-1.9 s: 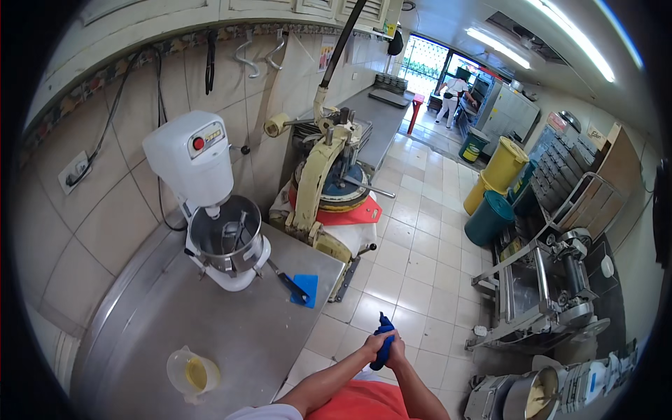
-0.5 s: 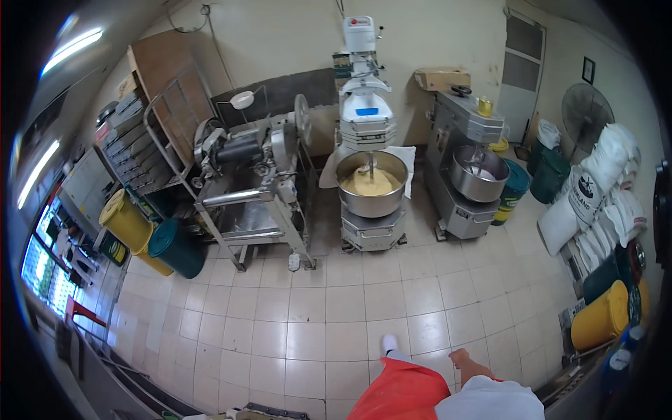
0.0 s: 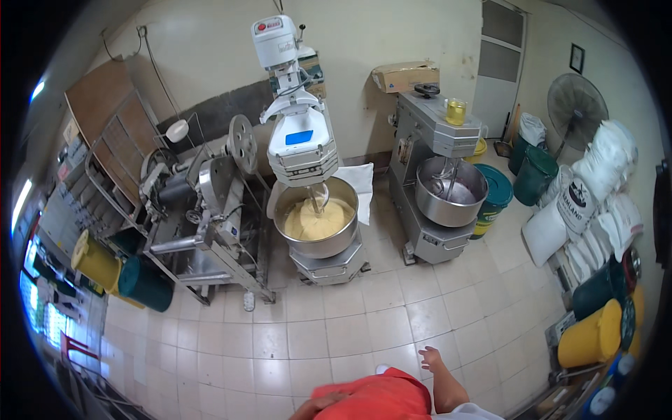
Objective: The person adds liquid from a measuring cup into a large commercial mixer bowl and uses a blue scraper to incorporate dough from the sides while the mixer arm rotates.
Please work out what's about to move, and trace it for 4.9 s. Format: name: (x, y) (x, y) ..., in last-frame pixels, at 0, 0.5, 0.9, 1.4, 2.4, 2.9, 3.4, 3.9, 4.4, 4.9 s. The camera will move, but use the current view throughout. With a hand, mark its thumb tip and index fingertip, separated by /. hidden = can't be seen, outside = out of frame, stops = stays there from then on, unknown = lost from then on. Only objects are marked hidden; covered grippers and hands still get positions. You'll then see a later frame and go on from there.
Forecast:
clear measuring cup of yellow oil: (455, 111) (455, 111) (455, 111) (455, 111) (455, 111) (455, 111) (465, 113) (474, 116) (425, 127) (354, 201)
left hand: (347, 394)/(345, 387) (302, 325)/(293, 328) (290, 323)/(285, 326) (344, 349)/(346, 354) (331, 357)/(332, 365) (315, 353)/(318, 359) (291, 274)/(291, 278) (332, 292)/(330, 298) (320, 285)/(318, 292) (309, 330)/(310, 336)
right hand: (426, 353)/(429, 353) (397, 287)/(401, 286) (334, 238)/(339, 235) (357, 235)/(357, 233) (340, 238)/(334, 234) (343, 227)/(345, 228) (468, 111)/(470, 104) (475, 114)/(477, 109) (433, 128)/(432, 123) (358, 199)/(357, 197)

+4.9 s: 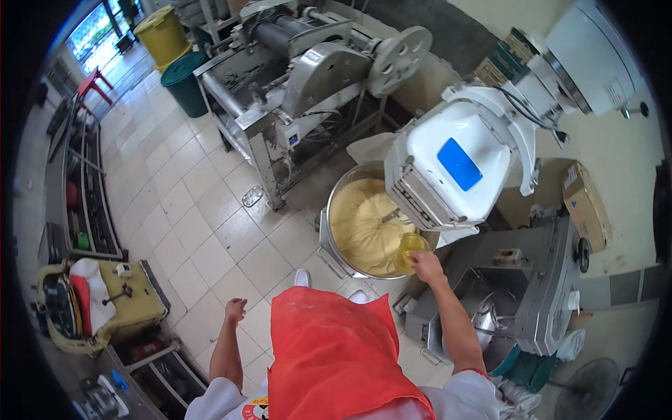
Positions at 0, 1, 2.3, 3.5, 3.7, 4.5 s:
clear measuring cup of yellow oil: (411, 252) (375, 241) (381, 258) (362, 255) (359, 241) (386, 253)
left hand: (247, 301)/(244, 301) (265, 351)/(266, 352) (269, 343)/(269, 344) (267, 332)/(267, 333) (266, 330)/(266, 330) (268, 324)/(268, 325)
right hand: (414, 264)/(415, 260) (375, 245)/(379, 242) (378, 251)/(383, 250) (361, 248)/(366, 247) (362, 233)/(367, 233) (388, 246)/(393, 245)

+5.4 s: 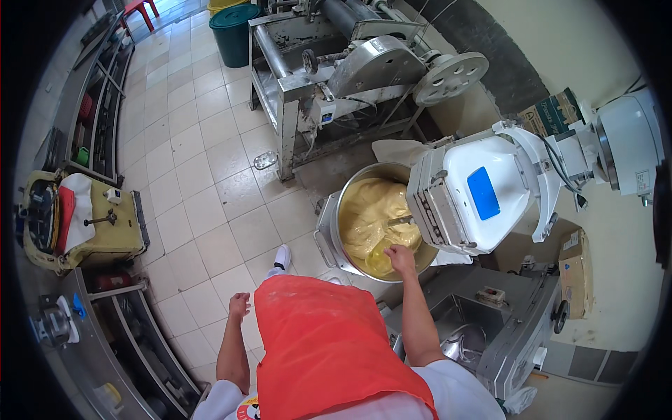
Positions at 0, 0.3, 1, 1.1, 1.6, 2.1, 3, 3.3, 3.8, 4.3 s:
clear measuring cup of yellow oil: (380, 257) (394, 247) (392, 260) (393, 261) (370, 247) (402, 260) (389, 260) (389, 259) (419, 270) (498, 326)
left hand: (248, 294)/(247, 296) (247, 296)/(246, 297) (248, 290)/(247, 290) (248, 288)/(247, 289) (246, 297)/(245, 298) (249, 299)/(250, 301) (252, 291)/(251, 292) (245, 291)/(244, 292) (256, 281)/(255, 281) (275, 262)/(271, 260)
right hand: (386, 250)/(391, 254) (395, 246)/(399, 250) (393, 265)/(396, 267) (393, 264)/(397, 267) (374, 240)/(379, 242) (404, 258)/(408, 261) (394, 255)/(399, 257) (392, 254)/(396, 254) (421, 281)/(422, 285) (499, 338)/(499, 341)

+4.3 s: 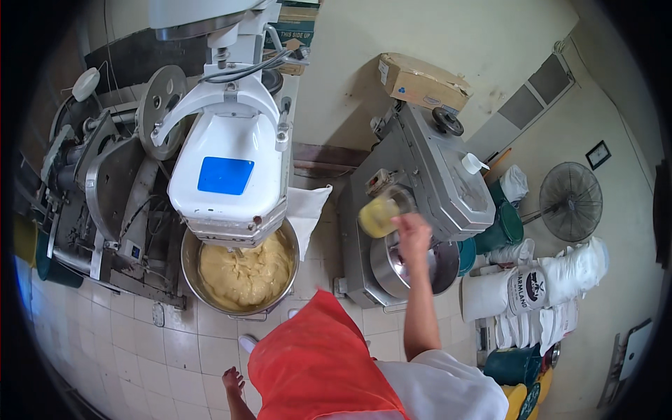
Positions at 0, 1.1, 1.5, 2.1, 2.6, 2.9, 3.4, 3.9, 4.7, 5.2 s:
clear measuring cup of yellow oil: (385, 211) (478, 186) stops
blue plastic dough scraper: (225, 175) (221, 175) (213, 209) (215, 279) (226, 293) (233, 296) (245, 300) (257, 304) (239, 275) (230, 258)
left hand: (232, 367)/(232, 368) (229, 374)/(230, 374) (205, 366)/(208, 367) (112, 265)/(94, 255) (108, 263)/(91, 250) (108, 264)/(90, 252) (107, 262)/(91, 251) (108, 262)/(94, 257) (108, 264)/(92, 253) (112, 257)/(97, 248)
right hand: (398, 219)/(402, 219) (220, 208)/(224, 161) (218, 223)/(198, 202) (214, 279)/(209, 273) (225, 293)/(229, 295) (216, 283)/(219, 277) (223, 283)/(226, 276) (245, 296)/(247, 293) (216, 283)/(220, 281) (226, 263)/(233, 257)

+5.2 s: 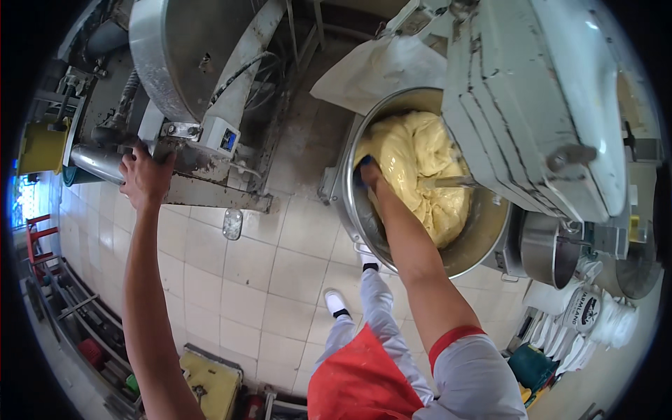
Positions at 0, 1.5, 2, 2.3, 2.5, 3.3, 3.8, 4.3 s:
blue plastic dough scraper: (362, 166) hidden (374, 230) (364, 208) (359, 195) hidden hidden hidden
left hand: (173, 154)/(142, 140) (161, 168)/(129, 154) (161, 166)/(131, 160) (163, 163)/(137, 158) (163, 164)/(133, 153) (164, 165)/(132, 153) (164, 161)/(137, 157) (167, 160)/(136, 150)
right hand: (361, 173)/(370, 166) (357, 146)/(358, 144) (367, 234)/(370, 234) (357, 220)/(356, 215) (355, 203)/(356, 199) (359, 150)/(361, 150) (350, 183)/(352, 180) (361, 157)/(363, 155)

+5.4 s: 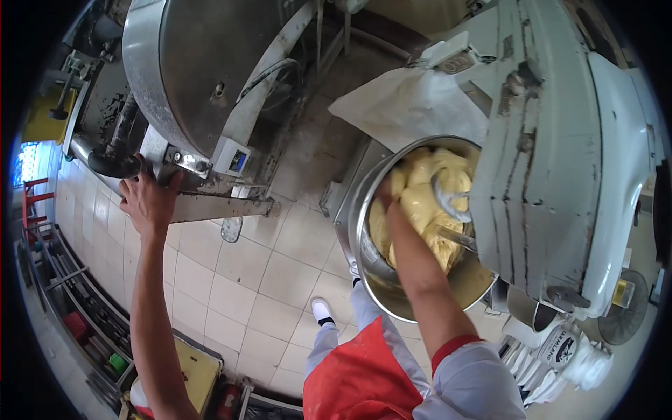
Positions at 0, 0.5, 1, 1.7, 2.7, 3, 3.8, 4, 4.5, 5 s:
blue plastic dough scraper: hidden (351, 237) (339, 261) hidden hidden hidden (370, 207) (371, 258) hidden hidden
left hand: (175, 178)/(136, 156) (169, 183)/(131, 162) (156, 188)/(126, 182) (169, 180)/(131, 161) (171, 178)/(143, 173) (167, 178)/(134, 160) (172, 169)/(142, 156) (168, 178)/(138, 169) (172, 176)/(142, 168) (168, 177)/(134, 157)
right hand: (370, 179)/(374, 173) (351, 249)/(353, 243) (345, 262)/(347, 256) (365, 194)/(371, 188) (358, 249)/(361, 243) (352, 218)/(357, 214) (365, 194)/(370, 192) (365, 249)/(366, 244) (373, 232)/(375, 223) (362, 195)/(366, 185)

